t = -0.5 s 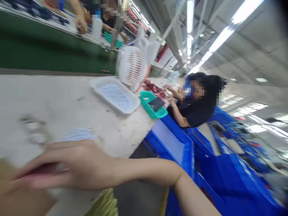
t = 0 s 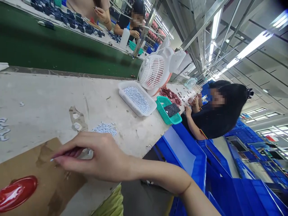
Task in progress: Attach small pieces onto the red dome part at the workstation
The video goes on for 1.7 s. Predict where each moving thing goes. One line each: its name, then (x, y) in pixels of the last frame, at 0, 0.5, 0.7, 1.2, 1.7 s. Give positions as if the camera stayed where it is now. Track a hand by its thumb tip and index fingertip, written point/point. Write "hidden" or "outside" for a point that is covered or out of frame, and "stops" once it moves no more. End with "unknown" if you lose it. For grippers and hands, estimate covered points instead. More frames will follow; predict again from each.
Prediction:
tiny pale blue plastic piece: (52, 160) (64, 170) (44, 191) (28, 194) (4, 203)
right hand: (57, 163)/(51, 158) (68, 169)/(58, 175) (60, 187)/(51, 188) (42, 194)/(31, 192) (22, 197)/(10, 209)

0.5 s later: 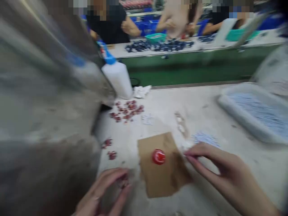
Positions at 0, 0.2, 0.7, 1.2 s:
small dark red toy figure part: hidden (118, 184) (132, 183) (126, 186)
tiny pale blue plastic piece: (185, 155) (171, 161) (165, 157) (160, 155)
right hand: (187, 157)/(183, 157) (179, 165)/(175, 162) (172, 163)/(166, 157) (167, 157)/(163, 160)

